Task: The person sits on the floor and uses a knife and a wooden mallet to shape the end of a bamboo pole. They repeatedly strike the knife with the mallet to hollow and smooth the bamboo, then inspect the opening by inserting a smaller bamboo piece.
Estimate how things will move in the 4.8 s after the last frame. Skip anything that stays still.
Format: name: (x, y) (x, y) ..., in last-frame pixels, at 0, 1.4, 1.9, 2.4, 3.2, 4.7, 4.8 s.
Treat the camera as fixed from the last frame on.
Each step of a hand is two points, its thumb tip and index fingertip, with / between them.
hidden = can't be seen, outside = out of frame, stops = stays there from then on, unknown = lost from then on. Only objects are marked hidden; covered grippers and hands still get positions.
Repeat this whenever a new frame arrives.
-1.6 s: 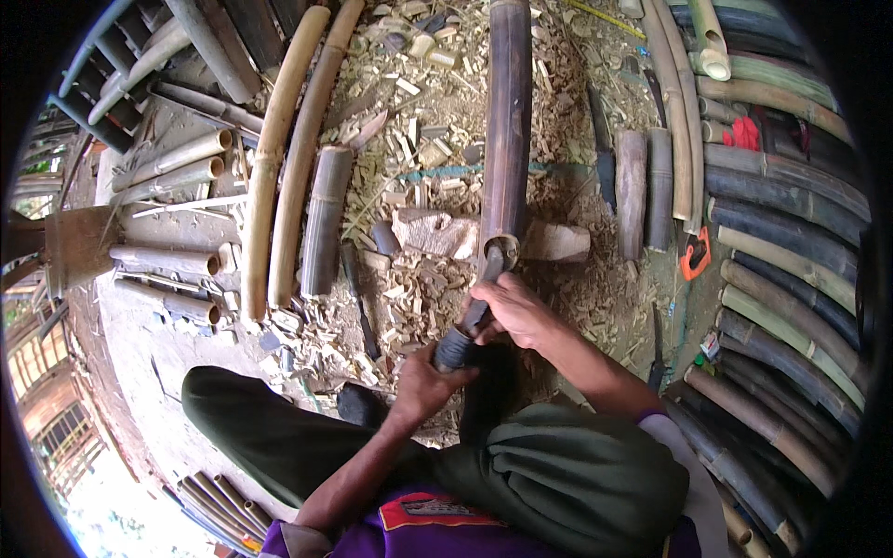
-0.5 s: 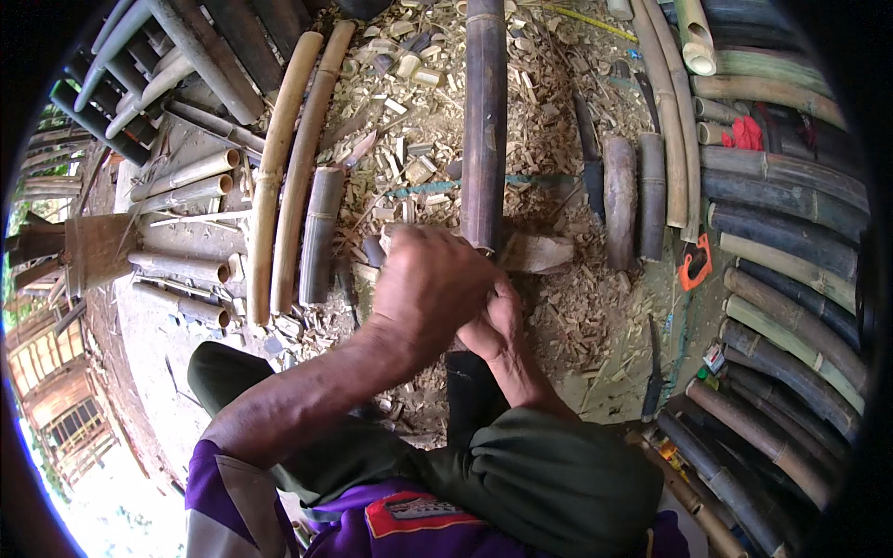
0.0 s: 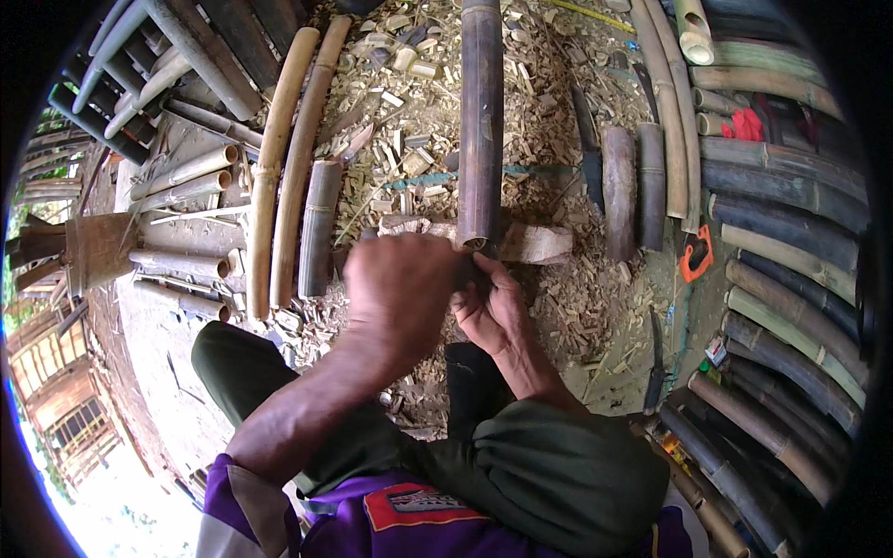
carving knife with black-wrapped handle: (463, 269) (503, 254) (444, 250) (518, 313) (500, 333) (465, 332) (482, 335)
left hand: (430, 281)/(423, 280) (564, 294)/(611, 251) (549, 248)/(512, 164) (535, 334)/(585, 261) (524, 345)/(577, 296) (470, 373)/(451, 361) (504, 370)/(484, 359)
right hand: (483, 254)/(465, 253) (569, 254)/(574, 243) (541, 242)/(523, 213) (534, 294)/(547, 276) (524, 308)/(527, 281) (479, 291)/(480, 303) (491, 284)/(497, 302)

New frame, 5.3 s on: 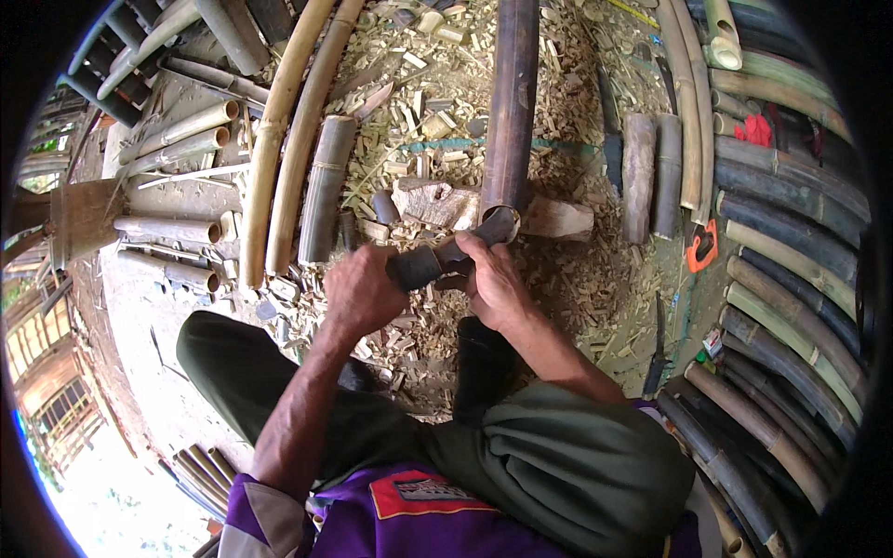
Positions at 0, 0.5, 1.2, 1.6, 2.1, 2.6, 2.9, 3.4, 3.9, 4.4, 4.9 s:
carving knife with black-wrapped handle: (430, 262) (486, 253) (523, 219) (594, 153) (555, 286) (551, 255) (580, 281) (577, 304) (577, 304) hidden hidden
short gray bamboo tube: (668, 176) (668, 176) (668, 176) (668, 176) (668, 176) (668, 176) (668, 176) (670, 175) (610, 194) (581, 270) (575, 246)
left hand: (392, 283)/(391, 271) (443, 272)/(443, 268) (575, 256)/(635, 210) (550, 213)/(528, 137) (578, 301)/(607, 230) (523, 324)/(555, 266) (511, 272)/(495, 213) (513, 255)/(503, 222) (591, 235)/(572, 185) (626, 325)/(640, 252) (626, 316)/(627, 246)
right hand: (461, 234)/(450, 239) (486, 241)/(456, 249) (567, 242)/(572, 203) (531, 191)/(534, 181) (542, 249)/(557, 233) (524, 273)/(525, 268) (553, 278)/(575, 272) (652, 216)/(678, 221) (595, 269)/(644, 249) (541, 274)/(560, 232) (557, 247)/(559, 204)

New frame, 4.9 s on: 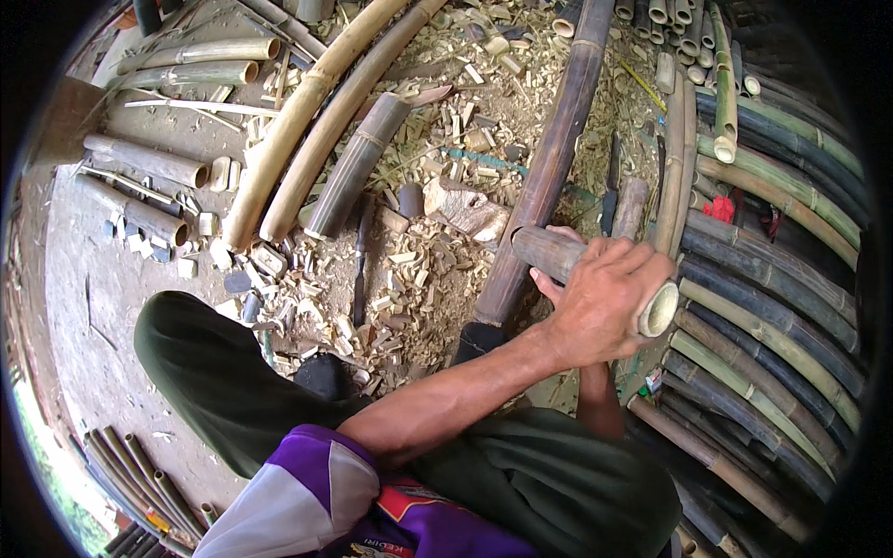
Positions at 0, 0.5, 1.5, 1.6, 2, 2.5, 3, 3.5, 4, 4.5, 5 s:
carving knife with black-wrapped handle: hidden hidden (543, 258) (553, 260) (535, 235) (547, 272) (553, 284) (544, 331) (542, 334) (535, 333) (499, 367)
short gray bamboo tube: (589, 275) (597, 276) (391, 214) stops
left hand: (648, 327)/(667, 273) (618, 305)/(635, 247) (573, 317)/(615, 289) (590, 308)/(629, 278) (593, 254)/(621, 186) (606, 291)/(623, 212) (594, 321)/(618, 252) (555, 345)/(587, 310) (545, 347)/(583, 321) (540, 351)/(574, 324) (558, 338)/(585, 262)
right hand: (545, 277)/(556, 239) (546, 338)/(569, 311) (564, 294)/(569, 279) (583, 286)/(587, 270) (592, 243)/(590, 223) (593, 288)/(587, 265) (569, 309)/(559, 283) (534, 338)/(533, 308) (532, 332)/(537, 307) (530, 300)/(536, 300) (520, 310)/(504, 285)

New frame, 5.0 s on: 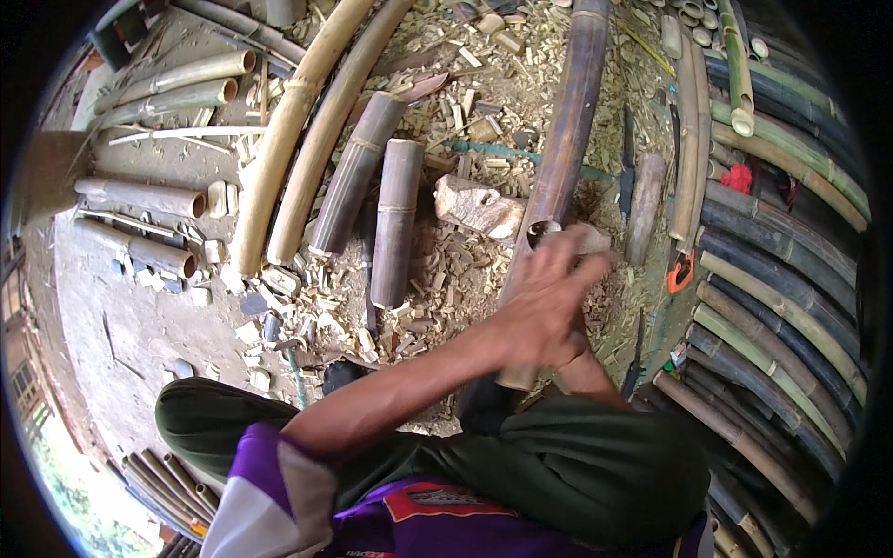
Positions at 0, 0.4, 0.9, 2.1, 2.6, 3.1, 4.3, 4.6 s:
carving knife with black-wrapped handle: (522, 368) (526, 293) (536, 309) hidden (556, 266) (665, 200) (578, 323) (574, 313)
long metal chisel: (368, 272) (368, 272) (368, 272) (368, 272) (368, 272) (368, 272) (368, 272) (371, 233)
left hand: (579, 337)/(602, 258) (466, 321)/(467, 292) (499, 351)/(480, 324) (549, 277)/(549, 271) (580, 335)/(634, 309) (606, 230)/(625, 171) (352, 241)/(350, 235) (377, 248)/(352, 234)
right hand: (539, 311)/(521, 285) (528, 272)/(502, 278) (534, 273)/(515, 286) (571, 247)/(548, 236) (544, 310)/(549, 286) (575, 215)/(580, 205) (552, 314)/(556, 317) (551, 319)/(569, 309)

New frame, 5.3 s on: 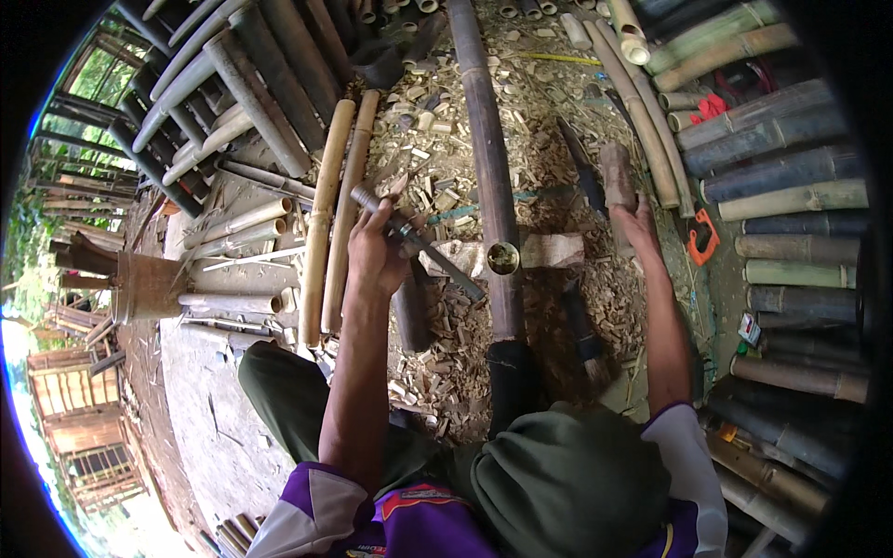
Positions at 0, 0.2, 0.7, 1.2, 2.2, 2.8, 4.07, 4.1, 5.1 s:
wooden log mallet: (619, 195) (633, 235) (651, 317) (621, 256) (609, 222) (567, 238) (402, 202) (415, 230) (424, 243)
long metal chisel: (416, 243) (462, 217) (548, 285) (540, 270) (559, 226) (496, 234) hidden hidden hidden
left hand: (382, 203)/(393, 195) (451, 187)/(460, 175) (568, 300)/(576, 290) (564, 282)/(562, 265) (578, 225)/(585, 230) (519, 226)/(514, 221) (506, 226)/(502, 211) (507, 225)/(503, 211) (491, 233)/(490, 223)
right hand: (610, 205)/(639, 190) (637, 256)/(634, 241) (640, 340)/(648, 314) (617, 330)/(655, 264) (613, 281)/(638, 223) (584, 301)/(611, 224) (506, 271)/(463, 175) (505, 274)/(467, 175) (531, 267)/(474, 201)

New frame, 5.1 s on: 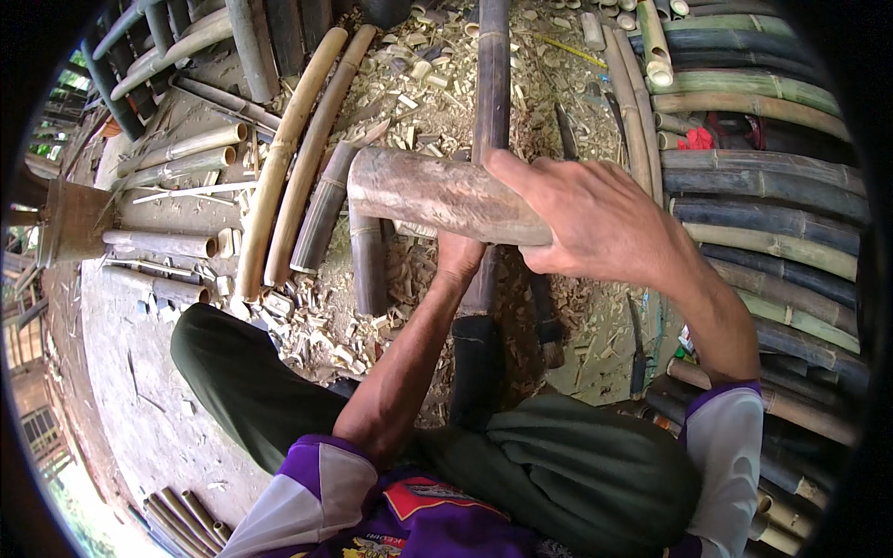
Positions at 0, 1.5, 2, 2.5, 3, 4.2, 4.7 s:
short gray bamboo tube: (368, 261) (368, 261) (359, 226) (429, 237) (527, 205) (506, 239) (530, 236)
wooden log mallet: (453, 197) (573, 243) (573, 243) (573, 243) (573, 243) (666, 255) (641, 273)
left hand: (492, 201)/(487, 190) (463, 269)/(465, 258) (373, 248)/(347, 238) (423, 212)/(426, 196) (556, 238)/(569, 178) (556, 263)/(557, 223) (549, 276)/(535, 213)
right hand: (555, 249)/(507, 165) (591, 221)/(615, 200) (419, 303)/(419, 278) (444, 293)/(451, 252) (499, 255)/(509, 214) (644, 307)/(660, 273) (594, 329)/(633, 275)

